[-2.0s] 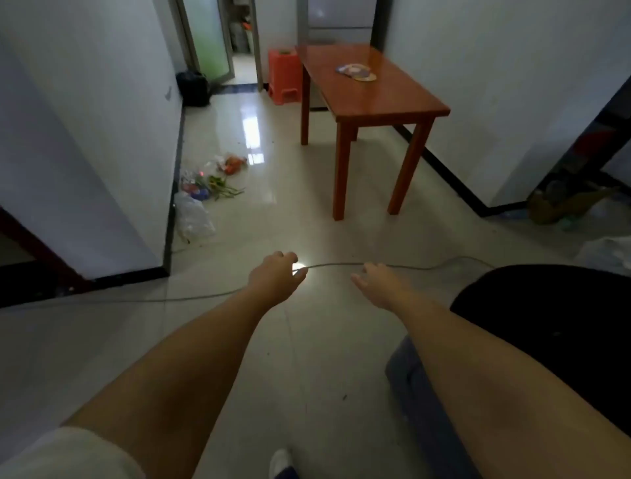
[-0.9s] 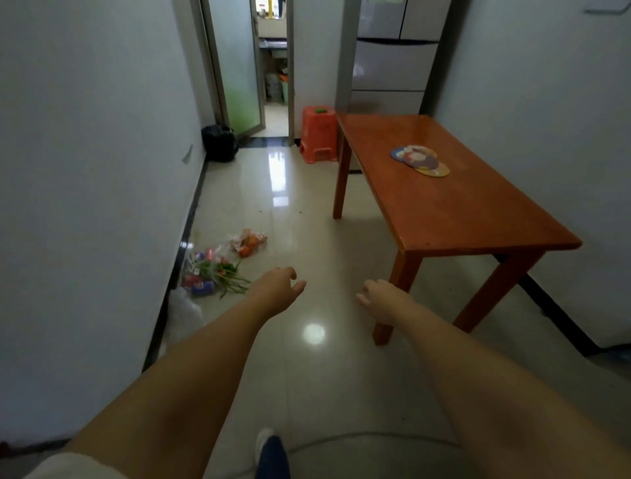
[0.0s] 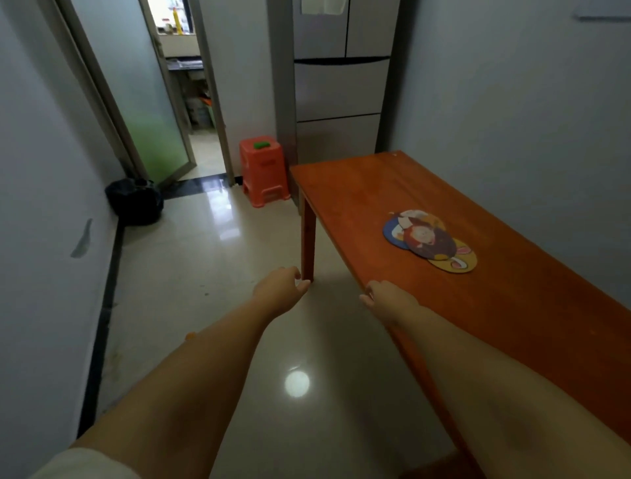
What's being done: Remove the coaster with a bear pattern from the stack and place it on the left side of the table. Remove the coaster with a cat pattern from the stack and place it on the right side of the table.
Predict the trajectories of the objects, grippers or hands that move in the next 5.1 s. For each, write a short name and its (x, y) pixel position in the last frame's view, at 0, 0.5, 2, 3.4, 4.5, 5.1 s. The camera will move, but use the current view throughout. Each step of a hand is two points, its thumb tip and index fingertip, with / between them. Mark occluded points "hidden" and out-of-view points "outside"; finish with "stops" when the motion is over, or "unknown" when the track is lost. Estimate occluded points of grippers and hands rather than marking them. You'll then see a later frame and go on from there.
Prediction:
purple coaster with pink bear: (430, 242) (430, 242) (420, 215) (326, 184) stops
left hand: (309, 280)/(297, 278) (357, 206)/(350, 207) (403, 208)/(404, 200) (325, 176)/(325, 173) (411, 210)/(405, 213) (422, 206)/(419, 200)
right hand: (360, 295)/(368, 294) (395, 229)/(405, 234) (439, 228)/(440, 231) (341, 188)/(343, 190) (436, 235)/(449, 245) (447, 232)/(445, 236)

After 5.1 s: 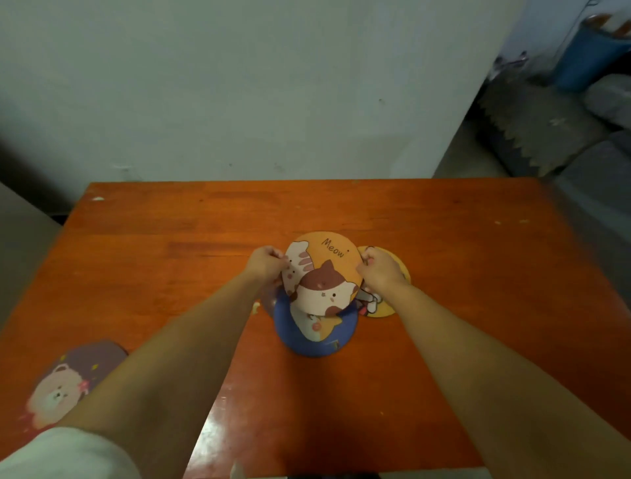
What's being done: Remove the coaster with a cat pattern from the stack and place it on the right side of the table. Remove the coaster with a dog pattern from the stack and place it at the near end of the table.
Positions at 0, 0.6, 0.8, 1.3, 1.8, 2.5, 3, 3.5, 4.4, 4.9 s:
orange cat coaster: (322, 274) (484, 359) (497, 378) (485, 377) (482, 384) stops
blue dog coaster: (315, 327) (315, 327) (315, 327) (315, 327) (315, 327) (328, 296) (492, 304) outside outside (591, 229)
left hand: (286, 259)/(282, 261) (437, 346)/(441, 347) (448, 364)/(457, 366) (429, 357)/(415, 346) (303, 315)/(292, 312) (287, 293)/(285, 293) (441, 282)/(445, 286) outside (600, 207)/(621, 208) (572, 256)/(589, 254)
right hand: (359, 264)/(360, 269) (512, 336)/(510, 337) (522, 355)/(521, 358) (506, 351)/(514, 331) (385, 299)/(388, 289) (358, 277)/(363, 285) (530, 291)/(527, 295) outside outside (564, 203)/(566, 202)

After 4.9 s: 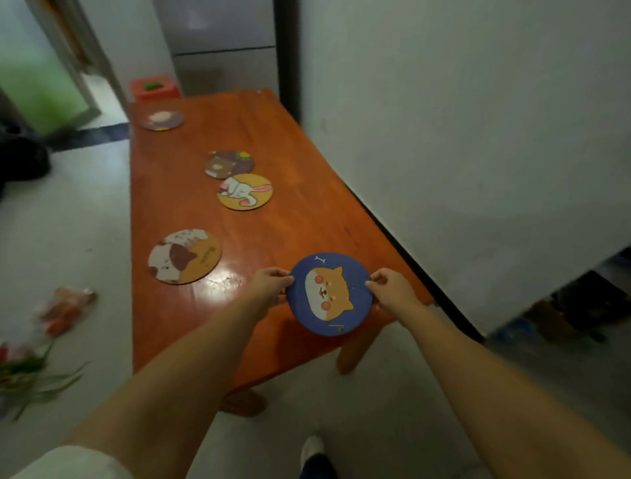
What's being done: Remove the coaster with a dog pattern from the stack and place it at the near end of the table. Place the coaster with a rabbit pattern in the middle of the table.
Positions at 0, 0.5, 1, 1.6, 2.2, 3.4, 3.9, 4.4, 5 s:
blue dog coaster: (329, 293) (297, 307) (293, 312) stops
yellow rabbit coaster: (245, 192) (245, 192) (245, 192) (245, 192) (245, 192) (250, 194) (272, 197) (327, 219) (324, 227)
left hand: (293, 280)/(291, 282) (257, 304)/(256, 306) (252, 283)/(248, 285) (366, 186)/(351, 188) (346, 167)/(333, 174) (247, 202)/(243, 217) (277, 209)/(272, 216) (333, 235)/(332, 237) (295, 214)/(292, 219)
right hand: (366, 282)/(370, 286) (323, 289)/(330, 290) (337, 261)/(346, 265) (429, 185)/(432, 191) (382, 148)/(384, 154) (245, 174)/(249, 177) (258, 179)/(259, 176) (312, 202)/(313, 198) (280, 177)/(284, 174)

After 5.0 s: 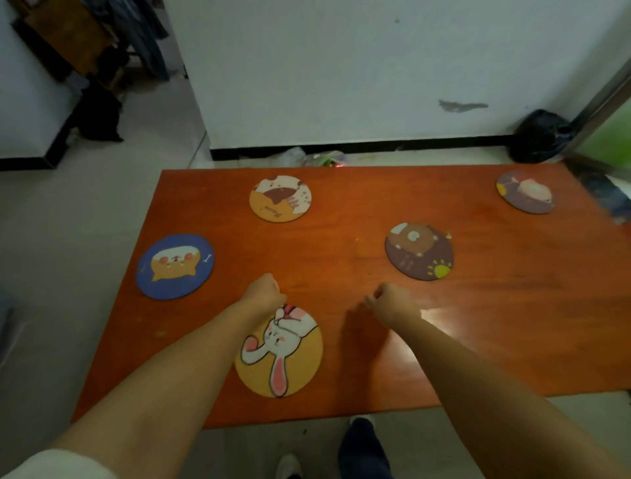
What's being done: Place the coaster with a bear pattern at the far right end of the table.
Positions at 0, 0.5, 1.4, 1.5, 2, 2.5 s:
purple coaster with brown bear and sun: (419, 251) (417, 253) (484, 259) (509, 265) (621, 319) (611, 332)
left hand: (283, 295)/(278, 291) (386, 245)/(374, 245) (448, 244)/(456, 243) (472, 250)/(479, 251) (577, 306)/(591, 308) (580, 324)/(560, 312)
right hand: (364, 296)/(375, 306) (449, 250)/(451, 251) (513, 249)/(513, 253) (536, 255)/(536, 258) outside outside

